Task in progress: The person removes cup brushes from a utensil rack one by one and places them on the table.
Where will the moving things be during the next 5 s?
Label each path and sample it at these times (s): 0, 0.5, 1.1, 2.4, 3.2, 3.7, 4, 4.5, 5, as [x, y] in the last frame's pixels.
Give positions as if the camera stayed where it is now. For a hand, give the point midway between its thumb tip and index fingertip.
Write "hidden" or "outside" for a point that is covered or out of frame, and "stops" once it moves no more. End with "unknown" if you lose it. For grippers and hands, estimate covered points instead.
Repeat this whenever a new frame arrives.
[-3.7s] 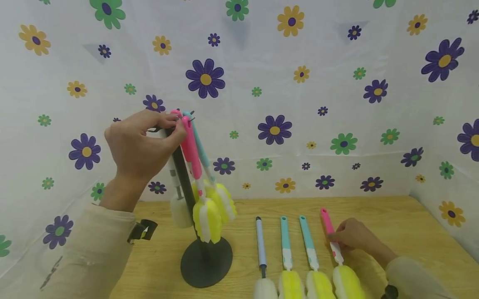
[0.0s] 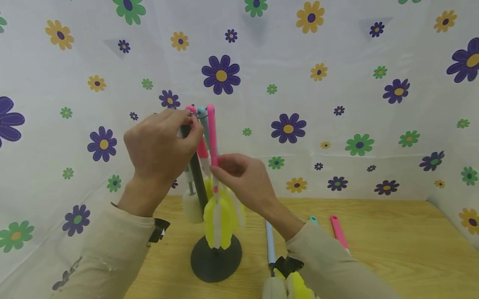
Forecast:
pink-handled yellow sponge brush: [215, 179] [249, 174] [356, 183] [380, 256] [372, 256] stops
teal-handled yellow sponge brush: [206, 133] [206, 133] [206, 133] [206, 133] [206, 133] [206, 133] [206, 133] [216, 171] [215, 173]
pink-handled yellow sponge brush: [204, 158] [204, 158] [204, 158] [204, 158] [204, 158] [204, 158] [204, 158] [212, 151] [223, 163]
white-handled white sponge brush: [189, 178] [189, 178] [189, 178] [189, 178] [189, 178] [189, 178] [189, 178] [199, 200] hidden
right hand: [208, 165] [241, 160] [340, 165] [356, 235] [350, 238] [349, 234] [349, 212] [327, 196] [301, 186]

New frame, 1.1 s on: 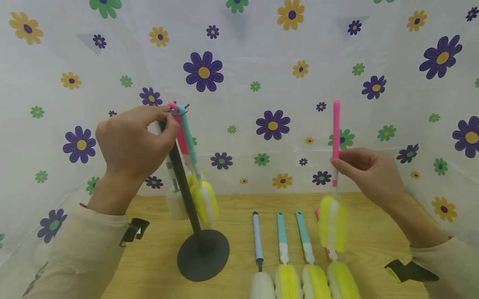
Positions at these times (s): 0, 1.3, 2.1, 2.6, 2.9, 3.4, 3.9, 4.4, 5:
pink-handled yellow sponge brush: [335, 178] [359, 247] [352, 247] stops
pink-handled yellow sponge brush: [186, 159] [186, 159] [186, 159] [186, 159] [186, 159] [191, 150] [204, 162] [206, 165] [206, 165]
white-handled white sponge brush: [173, 174] [173, 174] [173, 174] [173, 174] [173, 174] [178, 200] hidden hidden hidden
left hand: [166, 113] [163, 114] [177, 118] [174, 115] [174, 116] [177, 117] [171, 115] stops
right hand: [321, 161] [339, 228] [334, 231] [332, 227] [332, 206] [310, 191] [286, 182] [245, 175] [202, 167]

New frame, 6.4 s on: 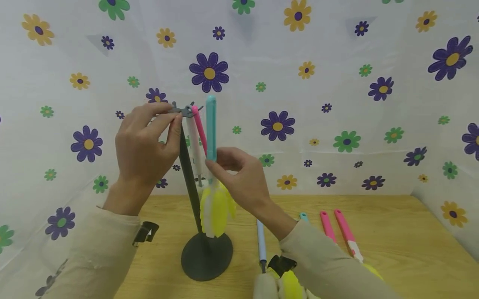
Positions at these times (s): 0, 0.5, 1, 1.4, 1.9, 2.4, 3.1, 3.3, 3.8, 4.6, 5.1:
teal-handled yellow sponge brush: [212, 168] [272, 148] [375, 158] [396, 197] [393, 236] [382, 246] [380, 249] [379, 248] [384, 253] stops
pink-handled yellow sponge brush: [204, 148] [204, 148] [204, 148] [204, 148] [204, 148] [204, 148] [204, 148] [204, 148] [204, 148] [209, 166] [211, 167]
left hand: [173, 116] [177, 113] [177, 113] [177, 112] [174, 113] [172, 112] [173, 111] [175, 113] [182, 113] stops
right hand: [204, 158] [262, 142] [358, 151] [377, 181] [369, 221] [360, 232] [358, 237] [360, 234] [346, 213] [307, 212] [282, 200]

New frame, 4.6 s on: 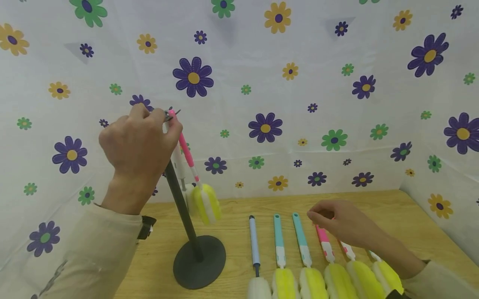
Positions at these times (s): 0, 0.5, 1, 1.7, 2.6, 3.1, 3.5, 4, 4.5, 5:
pink-handled yellow sponge brush: [194, 171] [196, 173] [190, 173] [188, 175] [189, 173] [230, 161] [337, 157] [424, 186] [410, 226] [399, 236]
white-handled white sponge brush: [182, 167] [187, 169] hidden hidden hidden [193, 168] stops
left hand: [163, 115] [163, 117] [157, 116] [156, 117] [153, 118] [162, 120] [168, 120] [165, 120] [161, 118] [160, 116]
right hand: [296, 212] [270, 202] [236, 176] [186, 163] [180, 159] [222, 150] [324, 145] [407, 169] [383, 206] [374, 223]

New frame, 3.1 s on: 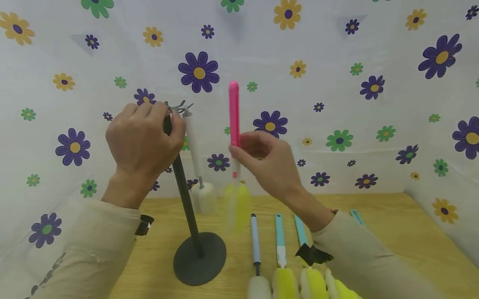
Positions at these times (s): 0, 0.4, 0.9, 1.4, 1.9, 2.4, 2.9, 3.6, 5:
pink-handled yellow sponge brush: [236, 159] [345, 159] [431, 190] [415, 230] [403, 240] [395, 247] [392, 248] [393, 249] [378, 237]
right hand: [228, 148] [332, 146] [414, 172] [387, 209] [377, 225] [370, 231] [367, 233] [365, 225] [268, 188]

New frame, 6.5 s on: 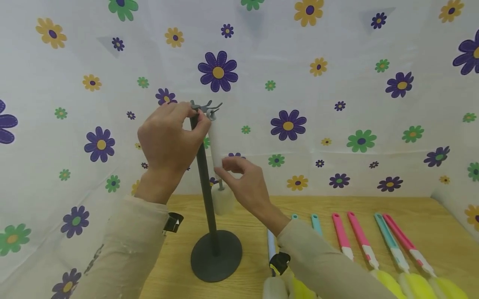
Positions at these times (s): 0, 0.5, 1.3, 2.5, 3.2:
white-handled white sponge brush: [218, 164] [224, 165] [344, 134] [456, 246] [444, 257]
right hand: [213, 166] [218, 163] [331, 138] [426, 234] [413, 244]

